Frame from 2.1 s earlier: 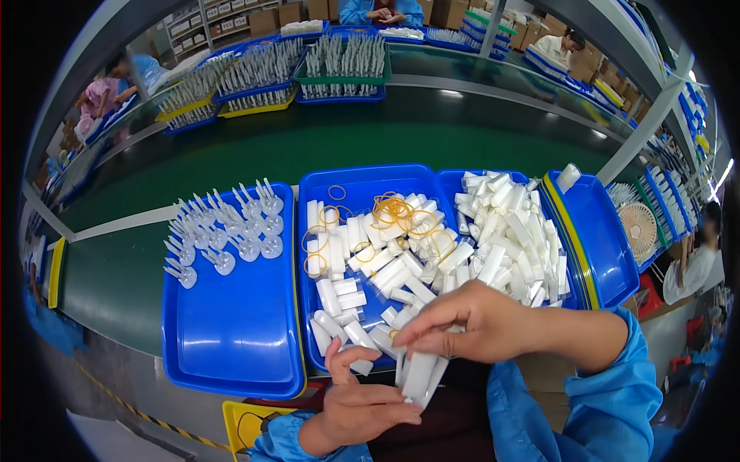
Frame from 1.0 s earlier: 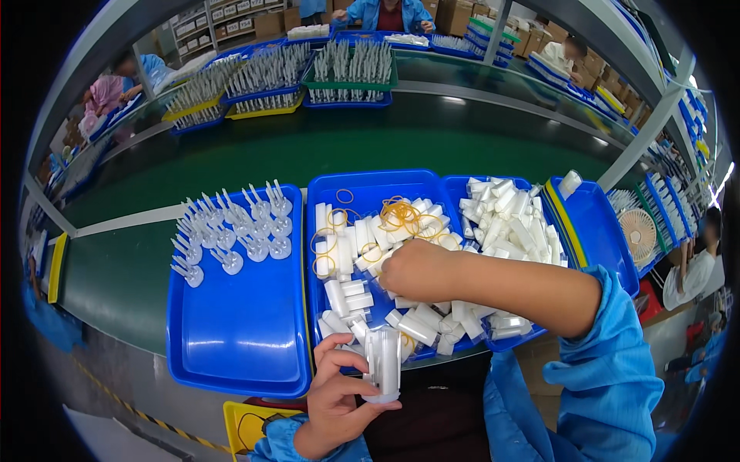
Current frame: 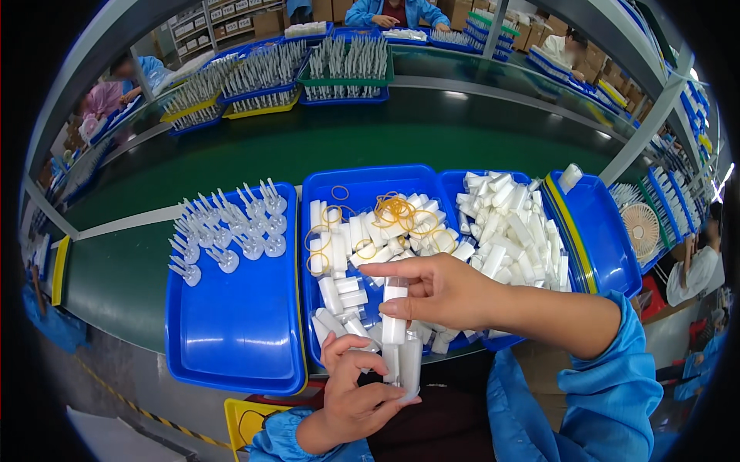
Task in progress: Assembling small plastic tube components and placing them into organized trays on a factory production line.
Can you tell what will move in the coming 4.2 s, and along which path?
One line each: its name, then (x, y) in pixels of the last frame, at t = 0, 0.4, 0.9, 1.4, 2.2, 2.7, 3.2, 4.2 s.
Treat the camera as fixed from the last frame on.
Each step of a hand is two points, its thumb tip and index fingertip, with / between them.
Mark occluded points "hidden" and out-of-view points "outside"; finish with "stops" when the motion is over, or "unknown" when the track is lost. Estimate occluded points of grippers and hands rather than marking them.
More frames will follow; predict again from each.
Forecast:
pronged plastic base with white tubes: (404, 372) (408, 376) (417, 386) (425, 390) (421, 383) (408, 367) (400, 338) (329, 387)
white plastic tube: (412, 365) (416, 371) (428, 383) (435, 389) hidden hidden hidden hidden
white plastic tube: (394, 313) (402, 334) (411, 352) (421, 358) (419, 378) hidden hidden hidden
left hand: (412, 400)/(399, 397) (413, 407)/(401, 402) (420, 416)/(414, 411) (424, 418)/(420, 418) (428, 408)/(408, 409) (371, 354)/(422, 322) (376, 319)/(414, 305) (338, 396)/(341, 373)
right hand: (385, 311)/(364, 274) (399, 320)/(372, 291) (409, 336)/(384, 310) (419, 347)/(394, 321) (415, 372)/(393, 349) (401, 346)/(370, 318) (407, 376)/(361, 285) (363, 386)/(299, 347)

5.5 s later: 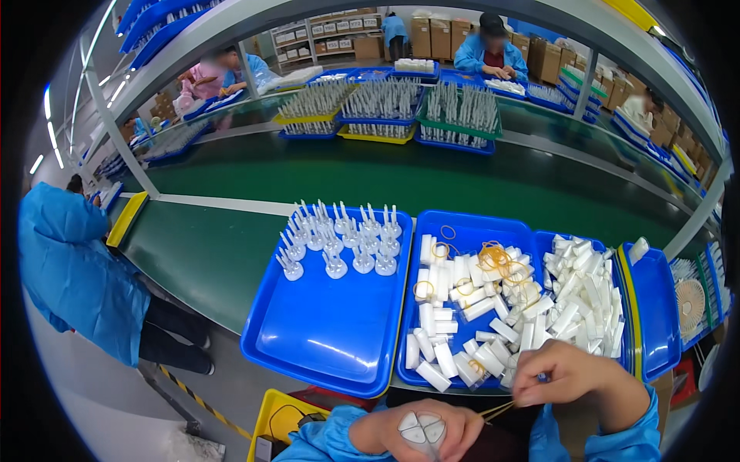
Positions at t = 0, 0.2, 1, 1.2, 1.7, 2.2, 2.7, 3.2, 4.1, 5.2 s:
pronged plastic base with white tubes: (422, 433) (468, 404) (486, 412) (488, 425) (660, 258) (640, 255) stops
pronged plastic base with white tubes: (290, 267) (290, 267) (290, 267) (290, 267) (290, 267) (290, 267) (276, 246) (322, 315) (485, 389) (492, 376)
yellow rubber band: (495, 411) (479, 396) hidden hidden hidden hidden hidden hidden hidden hidden
left hand: outside/(456, 447) (482, 410)/(482, 366) (497, 418)/(512, 371) (498, 422)/(509, 383) (384, 337)/(382, 295) (302, 290)/(310, 276) (286, 271)/(288, 261) (329, 336)/(323, 324) (472, 411)/(471, 394) (474, 383)/(475, 370)
right hand: (524, 390)/(520, 392) (554, 419)/(518, 389) (500, 425)/(509, 390) (506, 427)/(516, 404) (660, 252)/(669, 246) (650, 242)/(650, 244) (566, 251)/(562, 234) (481, 316)/(479, 314) (550, 342)/(555, 296) (542, 348)/(546, 307)

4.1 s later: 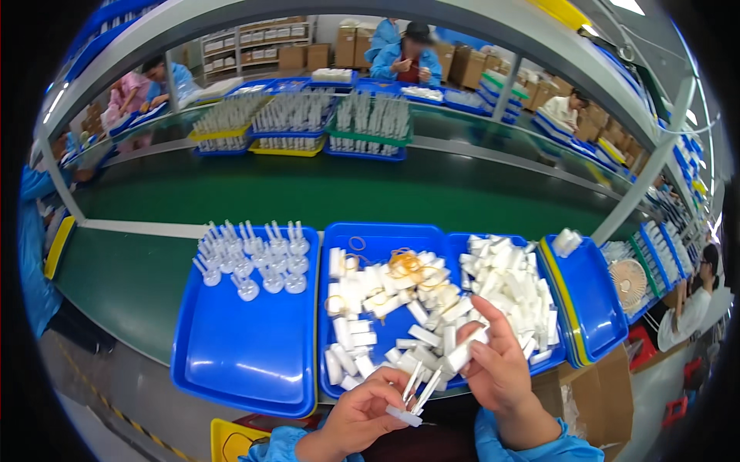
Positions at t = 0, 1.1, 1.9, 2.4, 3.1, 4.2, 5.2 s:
pronged plastic base with white tubes: (412, 402) (420, 387) (432, 406) (383, 393) (364, 382) (399, 374) (361, 378)
white plastic tube: (466, 350) (463, 352) (462, 406) (394, 385) (374, 368) (409, 371) hidden
white plastic tube: hidden hidden hidden hidden hidden (417, 329) (363, 375)
left hand: (406, 424)/(400, 408) (402, 396)/(401, 383) (419, 427)/(413, 422) (373, 416)/(364, 407) (360, 400)/(345, 381) (397, 400)/(400, 395) (367, 406)/(354, 398)
right hand: (475, 348)/(475, 301) (469, 353)/(467, 312) (461, 414)/(459, 386) (398, 286)/(388, 273) (388, 287)/(378, 283) (411, 324)/(399, 311) (373, 330)/(357, 317)

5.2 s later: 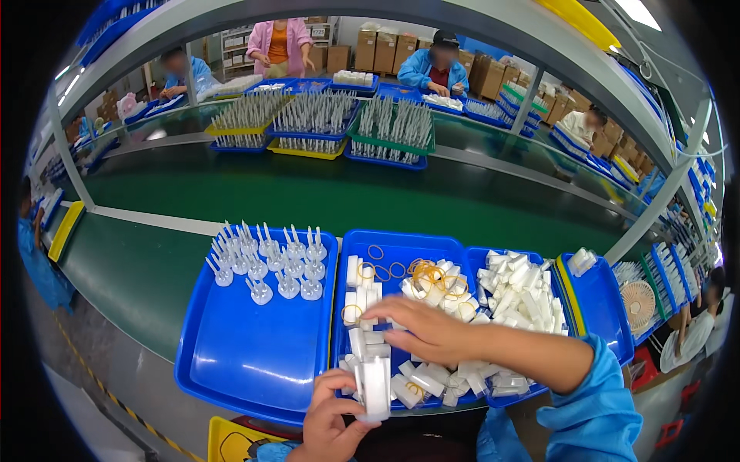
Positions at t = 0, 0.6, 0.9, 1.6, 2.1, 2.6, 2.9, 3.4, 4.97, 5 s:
pronged plastic base with white tubes: (373, 390) (383, 390) (390, 387) (417, 402) (432, 437) (394, 407) (372, 391) (387, 392) (428, 420) (429, 418)
white plastic tube: (375, 387) (390, 386) (397, 382) hidden hidden hidden hidden hidden hidden hidden
white plastic tube: hidden hidden (399, 325) (435, 375) (460, 424) (400, 399) (374, 381) hidden hidden hidden
white plastic tube: hidden hidden hidden (387, 301) (387, 301) (387, 301) (389, 298) (391, 293) (437, 401) (437, 399)
left hand: (377, 418)/(364, 410) (381, 416)/(375, 411) (394, 416)/(392, 415) (401, 442)/(404, 440) outside (398, 436)/(379, 424) (385, 422)/(364, 411) (398, 427)/(391, 422) (418, 447)/(411, 445) (417, 446)/(410, 443)
right hand: (387, 342)/(372, 328) (384, 320)/(375, 315) (393, 334)/(373, 302) (439, 384)/(433, 367) (457, 433)/(452, 424) (400, 366)/(376, 344) (386, 296)/(388, 278) (391, 297)/(381, 266) (439, 393)/(419, 372) (439, 391)/(420, 369)

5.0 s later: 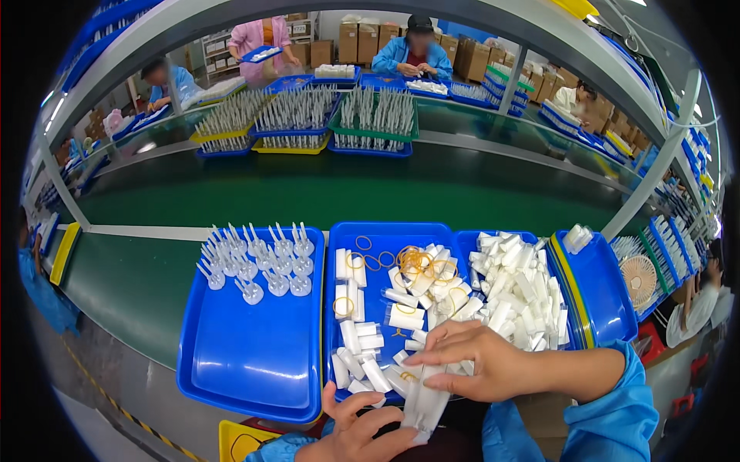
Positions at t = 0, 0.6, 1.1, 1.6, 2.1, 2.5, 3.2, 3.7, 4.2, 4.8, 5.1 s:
pronged plastic base with white tubes: (424, 408) (418, 401) (405, 414) (383, 415) (380, 414) (370, 391) (426, 424) (440, 435) (463, 423) (605, 240) (592, 241)
yellow rubber band: hidden hidden hidden hidden (428, 263) (438, 306) (458, 419) (455, 424) hidden hidden hidden
left hand: (415, 436)/(407, 434) (418, 427)/(395, 419) (381, 461)/(418, 367) (403, 433)/(410, 417) (415, 439)/(403, 414) (409, 396)/(395, 382) (431, 423)/(411, 370) (451, 429)/(429, 404) (447, 440)/(480, 407) (272, 362)/(268, 325) (240, 313)/(245, 293)
right hand: (432, 380)/(411, 358) (422, 389)/(398, 370) (423, 456)/(376, 438) (427, 376)/(403, 323) (438, 266)/(439, 264) (436, 304)/(424, 277) outside/(455, 460) (478, 444)/(458, 403) (483, 429)/(488, 403) (592, 229)/(600, 230) (589, 225)/(590, 232)

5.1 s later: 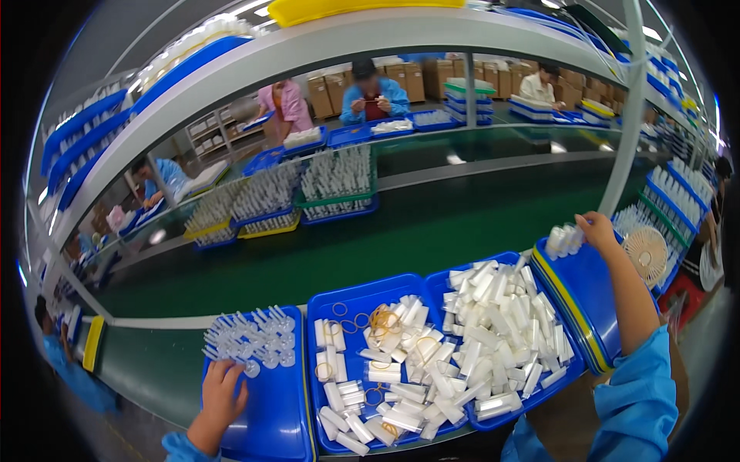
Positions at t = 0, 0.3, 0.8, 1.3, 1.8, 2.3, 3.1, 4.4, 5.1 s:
pronged plastic base: (249, 367) (245, 354) (255, 368) (248, 358) (245, 379) (243, 390) (403, 450) (330, 442) (377, 443)
white plastic tube: hidden hidden hidden hidden (420, 365) (453, 408) (446, 406) (339, 431) (388, 436)
left hand: (243, 386)/(242, 370) (243, 360)/(241, 344) (259, 399)/(265, 388) (253, 368)/(250, 363) (258, 391)/(251, 374) (253, 407)/(249, 396) outside/(382, 450) (332, 460)/(316, 451) outside/(384, 458)
right hand: (576, 218)/(580, 223) (564, 216)/(566, 198) (375, 351)/(374, 347) (376, 374)/(364, 371) (420, 373)/(406, 363) (437, 417)/(449, 378) (447, 402)/(439, 367) (392, 366)/(377, 361) (379, 389)/(367, 359)

